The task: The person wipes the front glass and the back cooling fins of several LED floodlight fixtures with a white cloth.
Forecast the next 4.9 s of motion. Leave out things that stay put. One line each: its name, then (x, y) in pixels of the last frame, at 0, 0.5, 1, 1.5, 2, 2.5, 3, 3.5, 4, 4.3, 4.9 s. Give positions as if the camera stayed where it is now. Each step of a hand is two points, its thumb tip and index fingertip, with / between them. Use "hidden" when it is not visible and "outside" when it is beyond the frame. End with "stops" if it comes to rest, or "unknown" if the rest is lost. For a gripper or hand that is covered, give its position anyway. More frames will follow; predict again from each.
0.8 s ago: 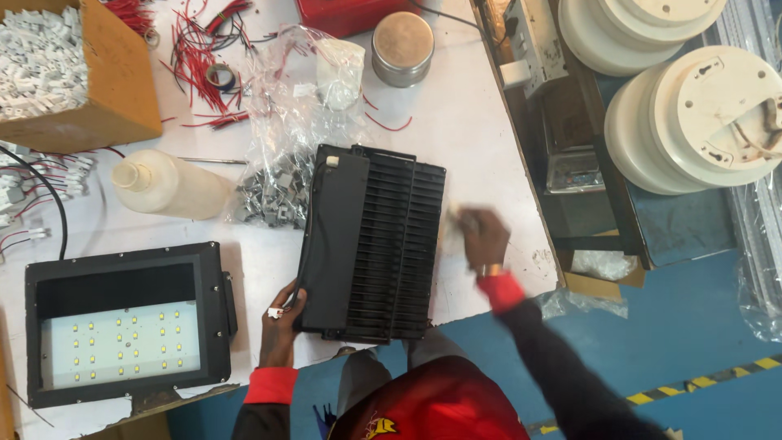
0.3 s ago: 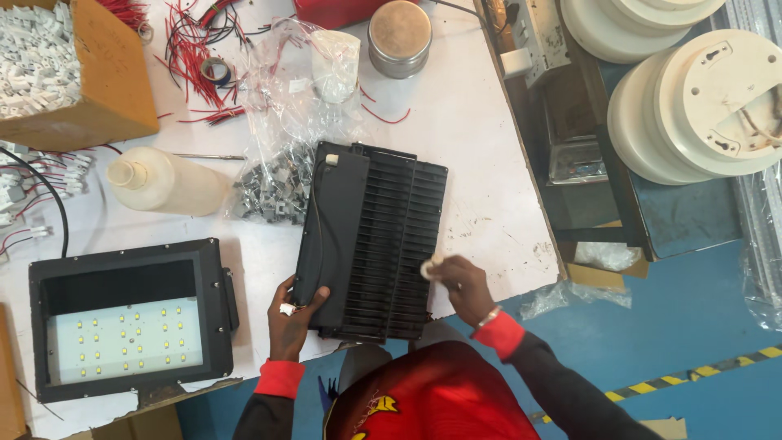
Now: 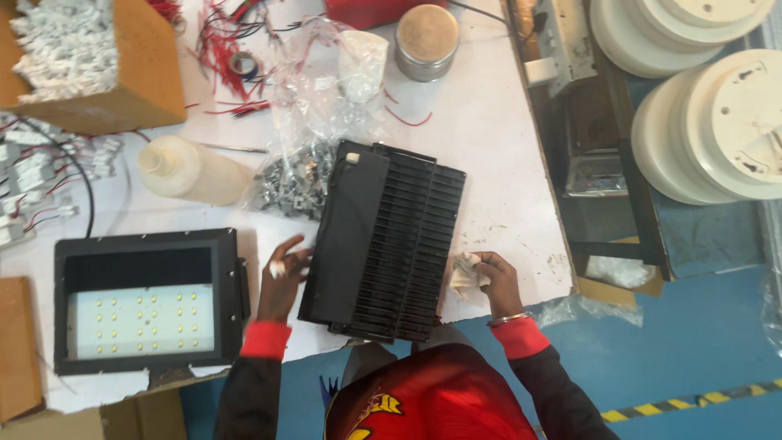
black LED floodlight: (384, 242) (377, 230) (438, 217) (394, 279) (409, 279) (402, 274) (393, 265) (394, 270) (395, 274) (391, 272) (375, 275)
white cloth: (466, 270) (435, 261) (463, 283) (502, 314) (523, 331) (537, 246) (484, 295) (453, 291) (439, 269) (417, 264) (438, 181)
left hand: (304, 253)/(305, 238) (322, 219)/(324, 244) (395, 319)/(346, 264) (411, 326)/(378, 278) (422, 327)/(422, 318) (426, 323)/(426, 326) (352, 295)/(321, 281) (342, 283)/(314, 265) (327, 284)/(313, 264) (322, 280)/(307, 258) (312, 277)/(298, 255)
right hand: (479, 266)/(470, 260) (421, 232)/(416, 230) (413, 238)/(410, 229) (541, 252)/(492, 258) (514, 277)/(508, 275) (537, 235)/(537, 215) (495, 296)/(484, 290) (449, 292)/(443, 286) (424, 284)/(422, 274) (411, 270)/(413, 265) (427, 188)/(422, 183)

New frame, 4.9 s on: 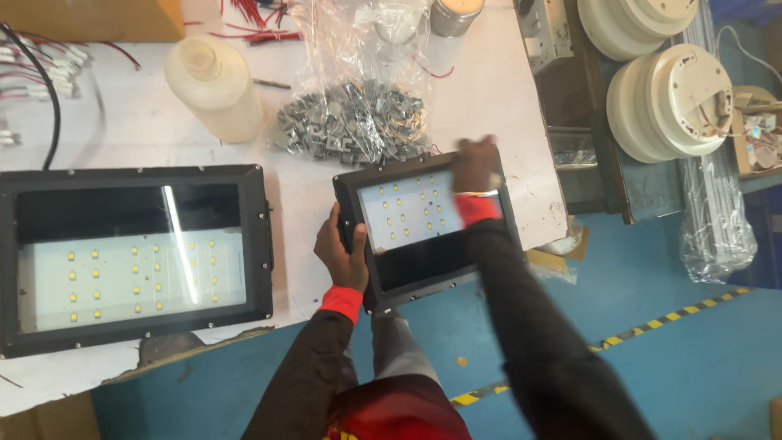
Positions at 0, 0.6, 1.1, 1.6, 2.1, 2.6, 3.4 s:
white cloth: (464, 149) (368, 226) (388, 299) (399, 294) (412, 239) (237, 274) (19, 235)
left hand: (364, 228)/(338, 206) (339, 237)/(337, 216) (377, 320)/(360, 303) (355, 309)/(353, 304) (321, 325)/(320, 312) (19, 300)/(6, 297) outside
right hand: (452, 154)/(447, 150) (380, 233)/(364, 213) (376, 323)/(362, 321) (399, 306)/(376, 309) (411, 242)/(408, 229) (256, 278)/(228, 266) (52, 249)/(17, 247)

